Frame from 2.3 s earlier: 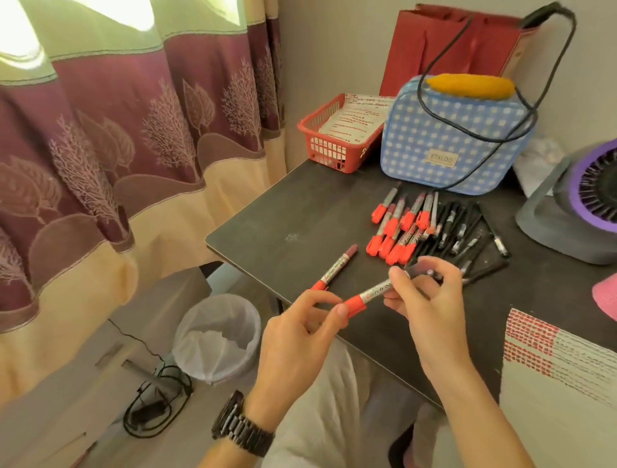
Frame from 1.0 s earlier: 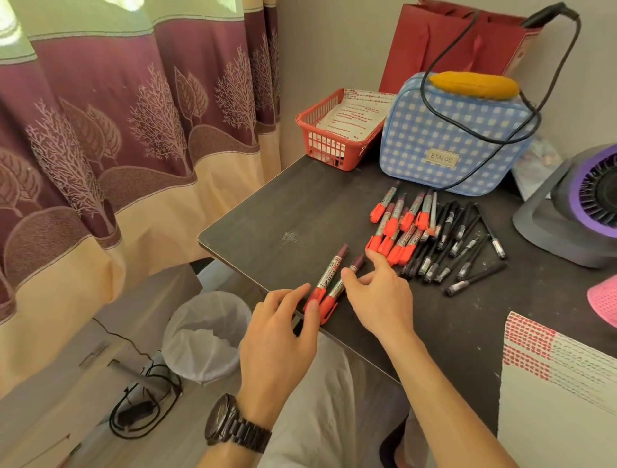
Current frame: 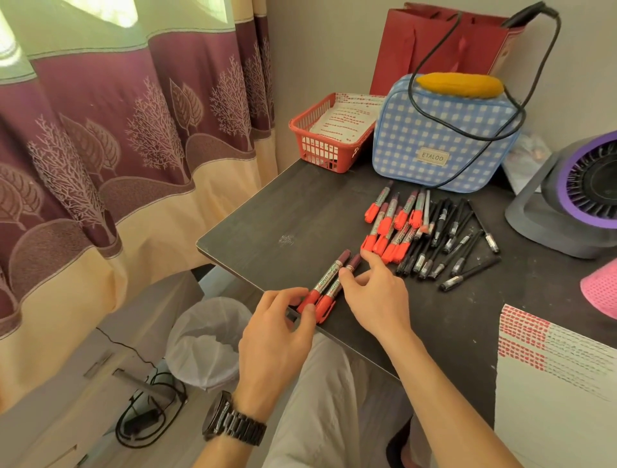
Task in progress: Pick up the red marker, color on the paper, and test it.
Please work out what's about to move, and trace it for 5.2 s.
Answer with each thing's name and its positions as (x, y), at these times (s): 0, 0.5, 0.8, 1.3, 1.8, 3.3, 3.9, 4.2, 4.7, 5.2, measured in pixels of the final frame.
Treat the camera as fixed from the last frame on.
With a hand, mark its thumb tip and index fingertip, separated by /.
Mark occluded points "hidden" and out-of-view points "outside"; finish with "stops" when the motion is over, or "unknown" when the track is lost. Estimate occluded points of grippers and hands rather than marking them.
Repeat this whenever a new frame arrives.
red marker with dark end: (378, 204) (378, 204) (378, 204) (363, 199) (447, 320) outside outside outside (603, 358) (586, 362)
left hand: (312, 304)/(312, 290) (324, 258)/(326, 248) (365, 222)/(356, 212) (357, 201)/(348, 209) (397, 340)/(401, 327) (471, 442)/outside (474, 387)/(447, 433) (517, 346)/(487, 339) (514, 379)/(496, 348) (512, 372)/(506, 347)
right hand: (344, 265)/(361, 247) (382, 316)/(390, 293) (385, 319)/(394, 289) (385, 318)/(391, 290) (451, 343)/(441, 325) (574, 449)/outside outside outside/(616, 342) (560, 322)/(566, 347) (546, 338)/(555, 357)

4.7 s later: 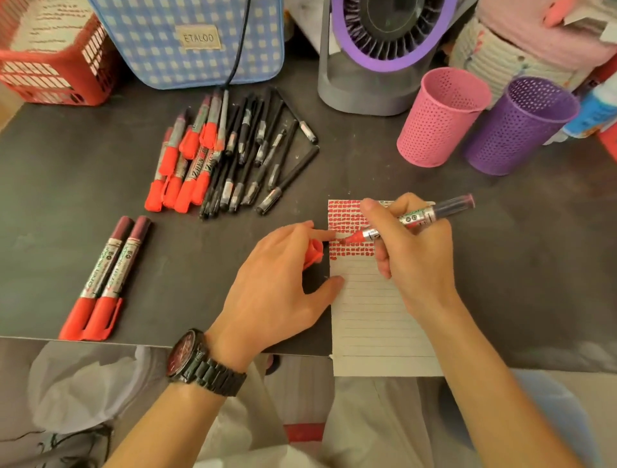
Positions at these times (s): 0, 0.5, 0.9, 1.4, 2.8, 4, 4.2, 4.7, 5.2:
red marker with dark end: (410, 219) (397, 230) (395, 229) (394, 230) (404, 241) (366, 259) (363, 260) (357, 265) (355, 259)
left hand: (344, 280)/(325, 253) (342, 272)/(320, 254) (345, 271)/(319, 251) (343, 271)/(317, 251) (298, 262)/(298, 268) (317, 271)/(320, 248) (319, 270)/(324, 246) (323, 275)/(326, 247) (318, 267)/(322, 240)
right hand: (367, 198)/(377, 225) (364, 220)/(370, 240) (360, 218)/(363, 236) (362, 219)/(365, 237) (407, 226)/(376, 222) (389, 228)/(366, 248) (384, 230)/(362, 251) (378, 234)/(360, 246) (381, 223)/(357, 235)

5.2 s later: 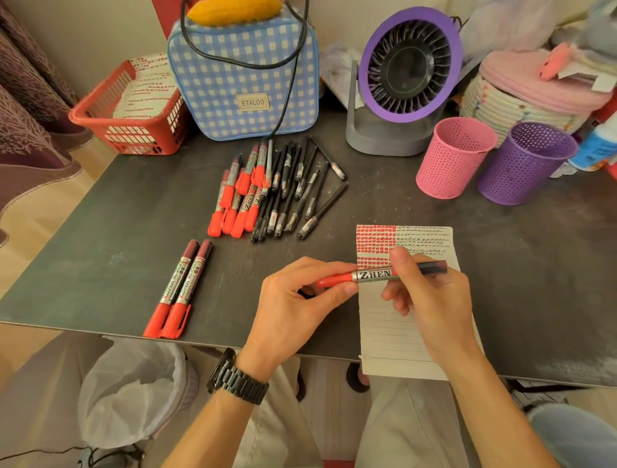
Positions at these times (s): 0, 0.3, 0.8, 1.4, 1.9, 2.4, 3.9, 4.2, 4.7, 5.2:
red marker with dark end: (382, 273) (357, 284) (315, 339) (304, 389) (271, 315) (220, 285) (206, 293) stops
red marker: (219, 204) (219, 204) (219, 204) (219, 204) (219, 204) (219, 204) (219, 204) (219, 204) (198, 194) (175, 194)
left hand: (352, 281)/(354, 259) (330, 292)/(333, 272) (214, 268)/(260, 259) (241, 278)/(234, 336) (233, 349)/(233, 337) (159, 348)/(153, 310) (132, 306)/(135, 267) (206, 222)/(200, 213) (189, 213)/(185, 211) (148, 212)/(183, 223)
right hand: (402, 242)/(383, 254) (380, 266)/(372, 271) (335, 358)/(314, 354) (313, 397)/(301, 388) (274, 308)/(288, 272) (217, 265)/(233, 227) (251, 293)/(265, 256) stops

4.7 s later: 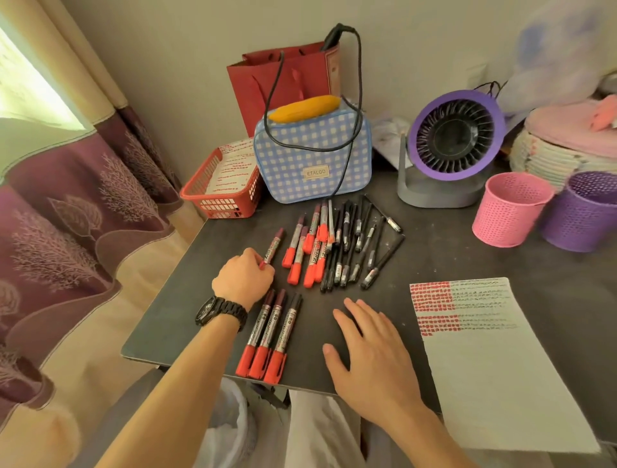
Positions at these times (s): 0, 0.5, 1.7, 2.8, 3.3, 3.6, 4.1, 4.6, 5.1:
red marker: (272, 249) (262, 252) (491, 403) (499, 305) (487, 314) stops
left hand: (265, 265)/(261, 263) (243, 268)/(268, 276) (443, 404)/(441, 454) (443, 351)/(421, 320) (439, 348)/(413, 324) stops
right hand: (325, 341)/(333, 303) (325, 337)/(333, 306) (496, 346)/(531, 402) (453, 287)/(459, 307) (446, 306)/(457, 322) stops

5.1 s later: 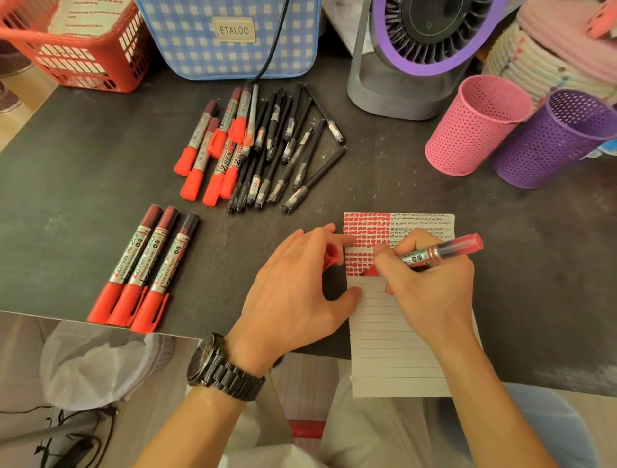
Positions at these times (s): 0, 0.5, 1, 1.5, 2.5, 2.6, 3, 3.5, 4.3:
red marker: (423, 256) (426, 256) (461, 239) (444, 271) (332, 363) (328, 371) (329, 366) (297, 355) (291, 387)
left hand: (364, 288)/(340, 259) (364, 289)/(341, 258) (365, 289)/(341, 264) (292, 280)/(289, 254) (287, 385)/(288, 352) (286, 387)/(286, 357) (290, 378)/(294, 353) (266, 321)/(273, 264) (243, 282)/(215, 351)
right hand: (378, 243)/(385, 261) (381, 243)/(388, 261) (430, 201)/(421, 229) (450, 251)/(425, 255) (338, 363)/(325, 372) (334, 385)/(325, 375) (368, 401)/(332, 343) (319, 392)/(288, 385) (296, 408)/(292, 412)

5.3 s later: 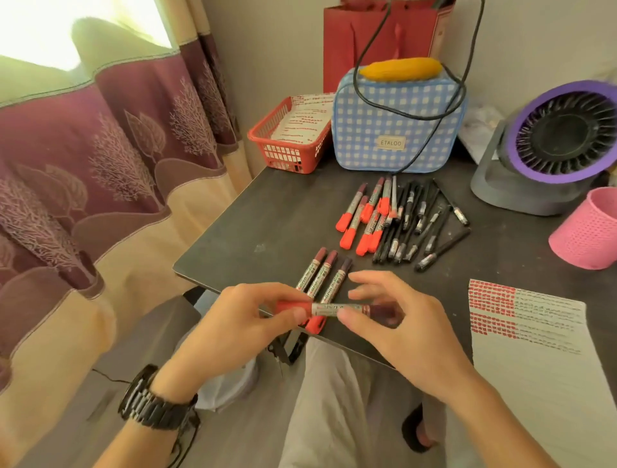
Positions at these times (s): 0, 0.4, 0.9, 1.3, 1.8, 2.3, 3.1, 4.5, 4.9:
red marker: (335, 310) (281, 264) (295, 273) (297, 273) (299, 279) stops
red marker: (352, 206) (352, 206) (352, 206) (352, 206) (352, 206) (352, 204) (365, 211) (538, 422) outside
left hand: (304, 306)/(314, 300) (265, 279)/(269, 275) (273, 289)/(281, 284) (274, 291)/(282, 286) (319, 226)/(322, 224) (340, 210)/(331, 214) (342, 232)/(346, 218) (466, 386)/(459, 432) (479, 381)/(474, 447)
right hand: (344, 310)/(349, 276) (356, 316)/(366, 286) (358, 319)/(366, 288) (358, 319)/(369, 290) (360, 314)/(366, 282) (360, 315)/(368, 280) (364, 308)/(365, 292) (555, 376)/(573, 435) outside

